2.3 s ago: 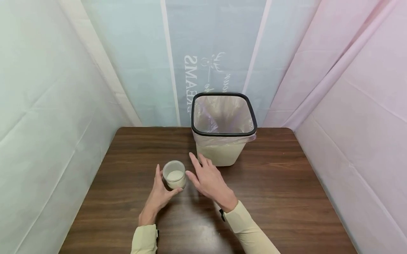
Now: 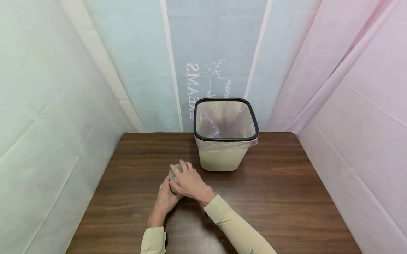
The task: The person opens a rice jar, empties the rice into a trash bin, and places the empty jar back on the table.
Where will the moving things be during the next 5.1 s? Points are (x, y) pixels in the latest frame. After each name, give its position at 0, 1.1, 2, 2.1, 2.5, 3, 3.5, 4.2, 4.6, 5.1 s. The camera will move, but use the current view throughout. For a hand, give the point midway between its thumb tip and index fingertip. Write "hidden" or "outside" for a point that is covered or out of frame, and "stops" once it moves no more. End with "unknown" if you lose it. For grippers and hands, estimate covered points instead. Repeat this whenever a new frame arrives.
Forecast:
clear plastic rice jar: (177, 180) (177, 178) (181, 183) (180, 183) (181, 185) (183, 184) (182, 182) (183, 182) stops
clear round jar lid: (179, 173) (183, 165) (186, 168) (186, 168) (186, 172) (189, 172) (191, 172) (192, 174) stops
left hand: (180, 183) (174, 178) (169, 180) (169, 180) (176, 180) stops
right hand: (172, 175) (179, 162) (181, 167) (181, 169) (177, 176) (181, 177) (183, 173) (186, 175) (185, 176) (186, 178)

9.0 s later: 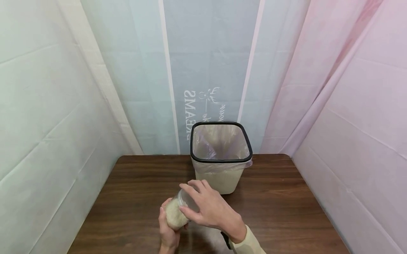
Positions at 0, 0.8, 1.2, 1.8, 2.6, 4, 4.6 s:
clear plastic rice jar: (181, 210) (182, 208) (182, 210) (182, 209) (186, 209) (187, 200) (186, 199)
clear round jar lid: (189, 201) (190, 200) (192, 200) (193, 199) (194, 198) (196, 190) (195, 189)
left hand: (169, 206) (171, 204) (171, 205) (172, 205) (178, 201) (177, 197) (176, 195)
right hand: (183, 199) (184, 200) (183, 197) (185, 199) (186, 203) (190, 188) (190, 188)

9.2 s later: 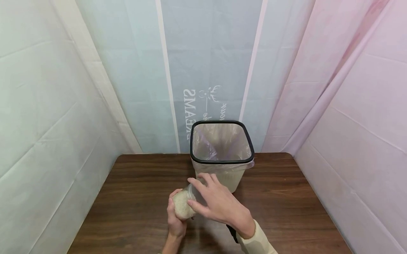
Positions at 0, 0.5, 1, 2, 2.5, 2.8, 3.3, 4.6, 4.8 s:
clear plastic rice jar: (186, 201) (186, 201) (187, 201) (187, 201) (188, 201) (188, 202) (188, 202) (181, 192) (180, 190)
clear round jar lid: (198, 194) (197, 195) (198, 194) (197, 194) (198, 193) (199, 193) (201, 192) (214, 185) (215, 187)
left hand: (178, 196) (178, 196) (178, 197) (178, 197) (178, 197) (179, 197) (178, 197) (167, 190) (166, 188)
right hand: (191, 193) (190, 195) (190, 191) (190, 194) (192, 189) (192, 191) (194, 192) (216, 183) (217, 187)

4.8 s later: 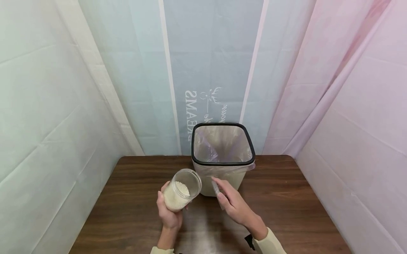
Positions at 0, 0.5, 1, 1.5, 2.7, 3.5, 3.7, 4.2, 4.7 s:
clear plastic rice jar: (181, 191) (178, 185) (175, 173) (172, 163) (173, 141) (181, 139) stops
clear round jar lid: (216, 189) (219, 201) (223, 211) (226, 216) (238, 228) (241, 229) (241, 229) (242, 230) (243, 233)
left hand: (167, 189) (164, 183) (160, 171) (158, 161) (156, 134) (166, 130) (167, 129) (169, 125) (171, 125)
right hand: (218, 188) (218, 200) (220, 211) (224, 216) (233, 230) (235, 233) (235, 233) (235, 231) (238, 218)

